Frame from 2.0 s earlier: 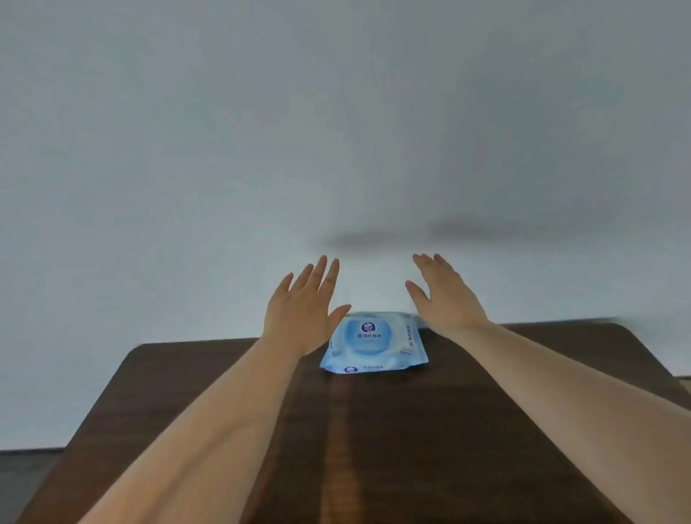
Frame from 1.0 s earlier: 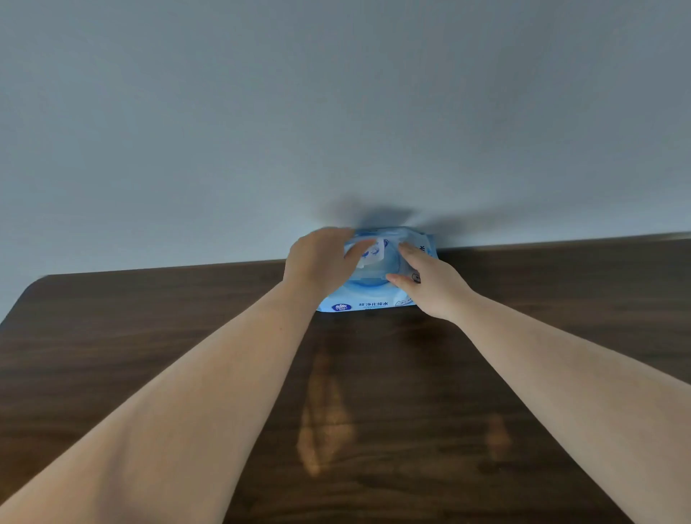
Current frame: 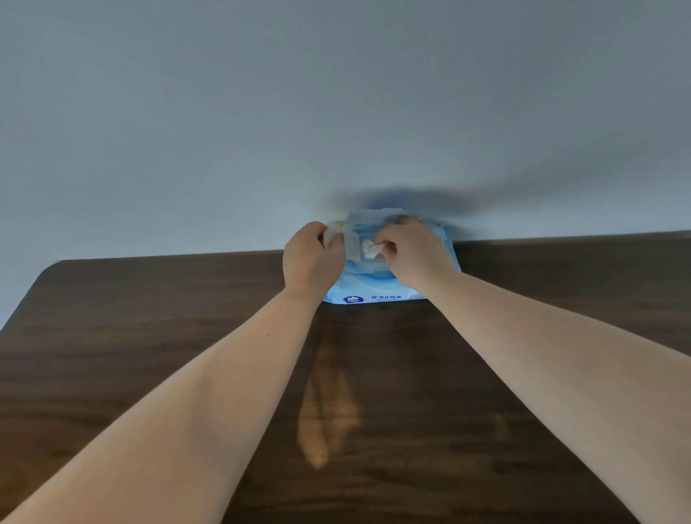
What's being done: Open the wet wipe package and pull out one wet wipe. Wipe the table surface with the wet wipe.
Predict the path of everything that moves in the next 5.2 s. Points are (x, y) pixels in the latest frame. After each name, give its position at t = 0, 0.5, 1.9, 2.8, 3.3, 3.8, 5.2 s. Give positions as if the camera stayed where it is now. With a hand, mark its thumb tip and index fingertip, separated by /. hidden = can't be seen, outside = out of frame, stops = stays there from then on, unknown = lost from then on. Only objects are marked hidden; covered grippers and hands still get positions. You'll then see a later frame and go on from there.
white wet wipe: (370, 250) (385, 251) (243, 329) (69, 337) (200, 336) (556, 344) (431, 345)
left hand: (335, 234)/(331, 248) (358, 239)/(356, 227) (201, 325)/(215, 331) (86, 459)/(18, 416) (130, 446)/(68, 395) (442, 419)/(399, 337) (379, 412)/(315, 346)
right hand: (386, 238)/(376, 236) (398, 248)/(393, 252) (257, 272)/(262, 293) (18, 368)/(48, 321) (161, 360)/(183, 317) (516, 338)/(533, 305) (402, 361)/(402, 316)

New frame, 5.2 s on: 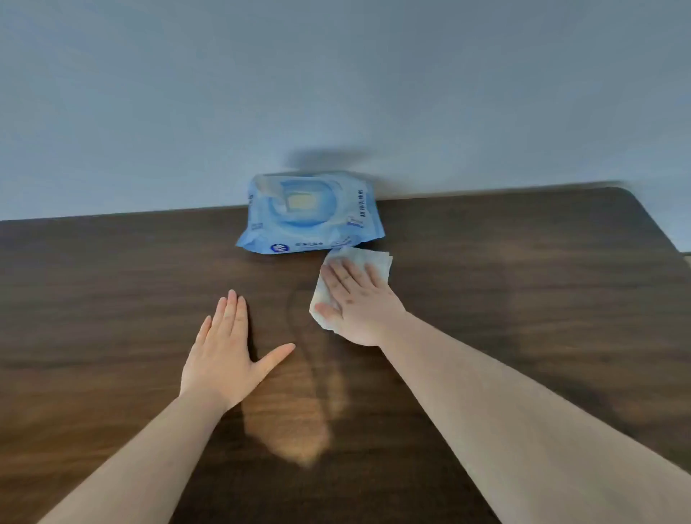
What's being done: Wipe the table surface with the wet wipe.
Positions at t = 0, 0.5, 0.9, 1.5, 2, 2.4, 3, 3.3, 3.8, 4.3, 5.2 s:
white wet wipe: (350, 285) (96, 307) (22, 315) (345, 282) (613, 293) (640, 313) (400, 346) (181, 383) outside (14, 399) (631, 364)
left hand: (292, 340)/(241, 289) (74, 404)/outside (52, 409)/outside (214, 364)/(173, 310) (399, 331)/(369, 268) (401, 334)/(370, 271) (263, 393)/(230, 327) (75, 489)/(20, 424) outside outside (516, 427)/(489, 342)
right hand: (320, 299)/(326, 262) (53, 337)/(66, 296) outside (311, 292)/(330, 257) (573, 277)/(604, 263) (600, 295)/(633, 283) (363, 361)/(380, 317) (137, 417)/(157, 360) outside outside (585, 355)/(617, 331)

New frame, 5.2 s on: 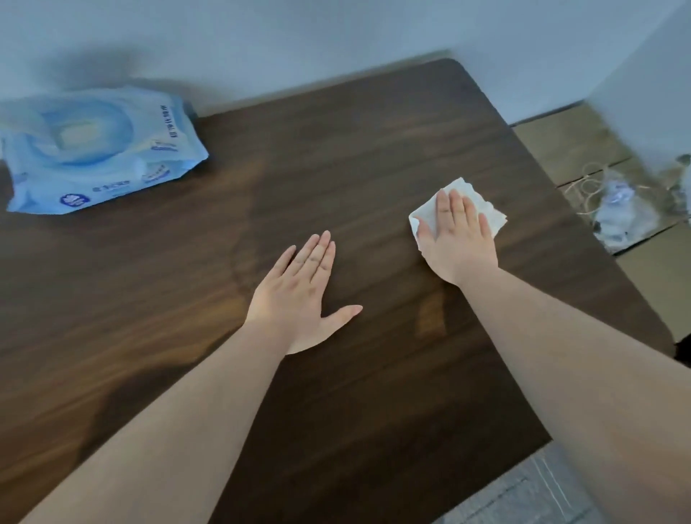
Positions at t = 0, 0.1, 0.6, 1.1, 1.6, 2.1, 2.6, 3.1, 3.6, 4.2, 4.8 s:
white wet wipe: (457, 216) (477, 208) (420, 219) (22, 362) outside outside (363, 310) (544, 277) (448, 301) outside outside
left hand: (359, 299)/(328, 231) (365, 293)/(335, 226) (327, 311)/(274, 236) outside outside outside (278, 446)/(205, 353) (420, 402)/(358, 312) (355, 426)/(277, 335) outside outside
right hand: (421, 220)/(446, 192) (443, 209)/(467, 183) (381, 228)/(406, 197) outside outside outside (322, 333)/(340, 280) (509, 283)/(526, 249) (408, 320)/(423, 272) outside outside

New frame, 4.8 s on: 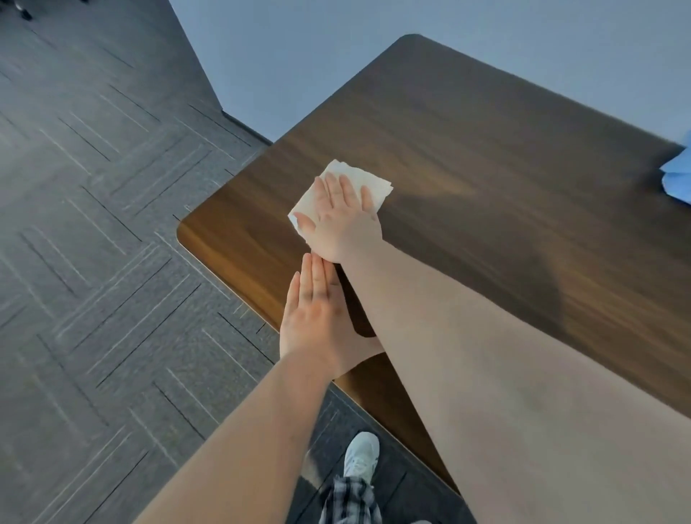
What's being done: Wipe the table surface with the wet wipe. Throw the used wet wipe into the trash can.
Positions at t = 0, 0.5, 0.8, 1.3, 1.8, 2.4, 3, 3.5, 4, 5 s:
white wet wipe: (339, 199) (533, 315) outside outside outside (435, 360) (347, 282) (662, 514) outside outside
left hand: (387, 319)/(330, 249) (458, 370)/(399, 268) outside/(666, 375) outside outside (368, 386)/(335, 275) (324, 370)/(290, 258) (453, 418)/(425, 299) outside outside
right hand: (300, 211)/(319, 177) (491, 323)/(512, 281) outside outside outside (385, 372)/(408, 316) (303, 294)/(327, 250) (595, 502)/(640, 448) outside outside

